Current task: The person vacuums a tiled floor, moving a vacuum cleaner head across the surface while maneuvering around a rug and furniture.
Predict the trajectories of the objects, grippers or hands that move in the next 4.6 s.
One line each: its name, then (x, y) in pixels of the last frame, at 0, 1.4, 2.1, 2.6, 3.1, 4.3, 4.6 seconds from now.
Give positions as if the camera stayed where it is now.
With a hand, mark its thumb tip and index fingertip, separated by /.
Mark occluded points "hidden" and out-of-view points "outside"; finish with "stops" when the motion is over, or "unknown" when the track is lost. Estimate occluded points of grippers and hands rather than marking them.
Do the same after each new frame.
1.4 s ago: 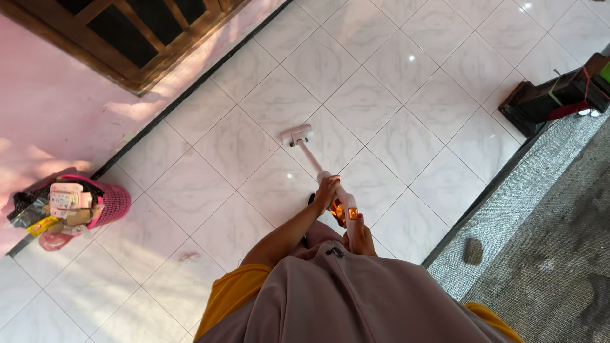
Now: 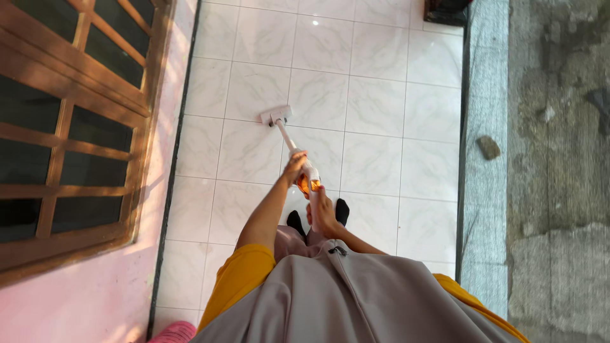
white stick vacuum cleaner: (296, 154) (319, 97) (310, 38) (303, 28) (299, 10) outside outside
left hand: (308, 152)/(311, 148) (332, 100)/(336, 99) (321, 45)/(325, 48) (314, 35)/(319, 40) (313, 20)/(318, 23) outside outside
right hand: (324, 188)/(306, 197) (348, 130)/(329, 144) (323, 64)/(303, 77) (318, 59)/(299, 69) (312, 36)/(293, 46) outside outside

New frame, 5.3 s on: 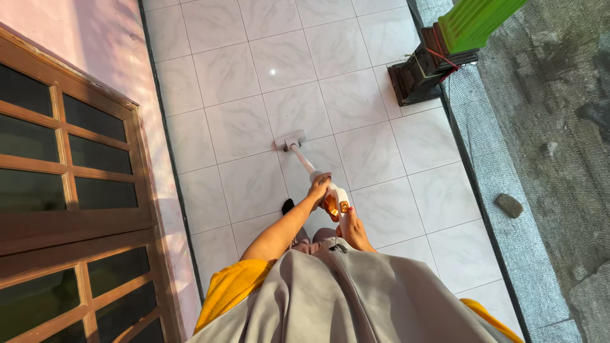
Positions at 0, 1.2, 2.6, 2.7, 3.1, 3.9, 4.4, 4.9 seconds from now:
white stick vacuum cleaner: (316, 175) (281, 95) (280, 39) (275, 33) outside outside outside outside
left hand: (331, 175)/(332, 171) (294, 94)/(299, 93) (295, 43)/(298, 44) (291, 33)/(295, 35) outside outside outside outside
right hand: (352, 209)/(337, 222) (304, 117)/(291, 130) (310, 49)/(299, 72) (308, 46)/(295, 68) outside/(252, 15) outside outside outside

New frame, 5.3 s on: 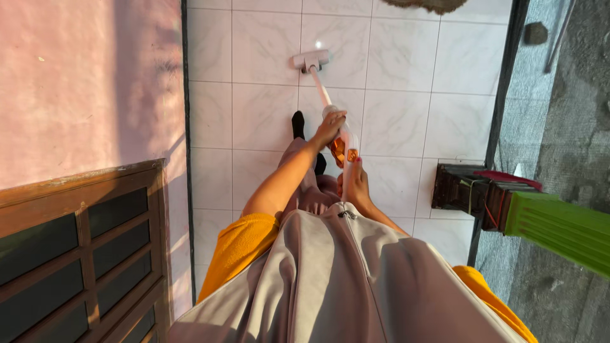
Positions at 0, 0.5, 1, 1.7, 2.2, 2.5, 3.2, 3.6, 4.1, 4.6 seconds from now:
white stick vacuum cleaner: (331, 111) (322, 58) (321, 28) outside outside outside outside outside outside outside
left hand: (344, 116)/(347, 112) (332, 64)/(337, 61) (335, 39)/(340, 37) (339, 10)/(345, 8) outside outside outside outside outside outside
right hand: (361, 158)/(341, 166) (345, 101)/(324, 111) (346, 66)/(325, 80) (350, 28)/(331, 48) outside outside outside outside outside outside

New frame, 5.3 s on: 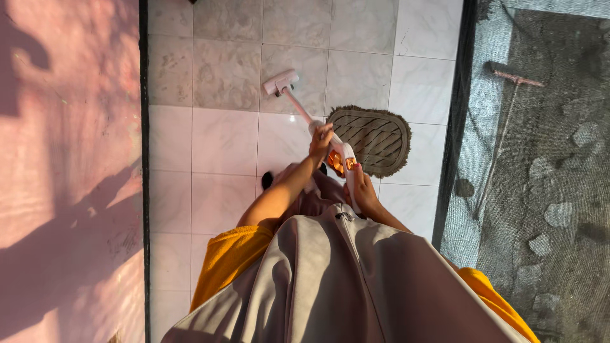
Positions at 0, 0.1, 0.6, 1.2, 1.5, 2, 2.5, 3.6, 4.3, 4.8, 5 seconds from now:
white stick vacuum cleaner: (317, 127) (319, 115) (318, 68) (307, 3) outside outside outside outside outside outside outside
left hand: (332, 128)/(331, 121) (330, 115)/(331, 108) (333, 67)/(331, 57) (319, 6)/(317, 0) outside outside outside outside outside outside outside
right hand: (360, 165)/(343, 177) (357, 153)/(341, 166) (365, 95)/(351, 116) (359, 12)/(346, 41) outside/(365, 28) outside outside outside outside outside outside

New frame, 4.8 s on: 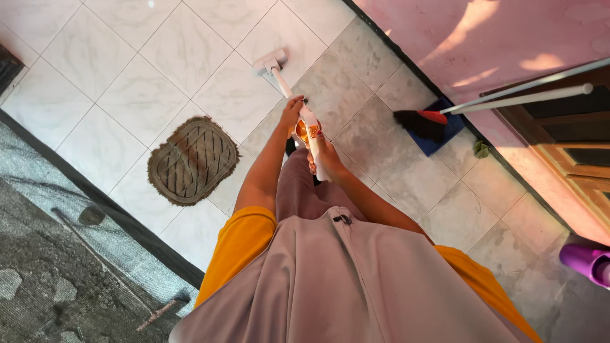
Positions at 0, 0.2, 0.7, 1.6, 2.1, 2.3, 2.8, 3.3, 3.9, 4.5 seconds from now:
white stick vacuum cleaner: (296, 103) (295, 100) (278, 64) outside outside outside outside outside outside outside
left hand: (304, 97)/(307, 92) (307, 96)/(310, 89) (293, 62)/(295, 57) (267, 4)/(268, 2) outside outside outside outside outside outside
right hand: (322, 132)/(309, 148) (328, 130)/(315, 148) (319, 83)/(309, 105) (293, 1)/(288, 29) outside outside outside outside outside outside

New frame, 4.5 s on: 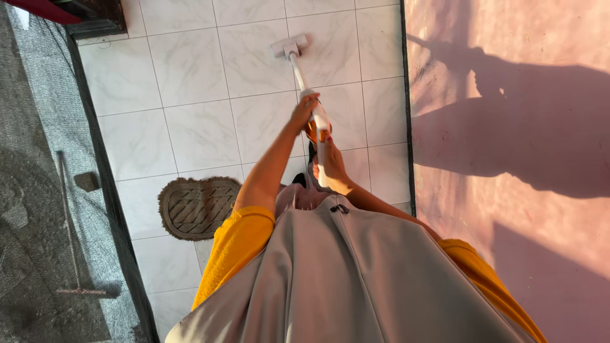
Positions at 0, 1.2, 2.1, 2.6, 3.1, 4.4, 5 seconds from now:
white stick vacuum cleaner: (308, 96) outside outside outside outside outside outside
left hand: (318, 98)/(321, 92) (290, 9)/(296, 7) outside outside outside outside outside
right hand: (331, 137)/(316, 150) (299, 31)/(285, 51) outside outside outside outside outside

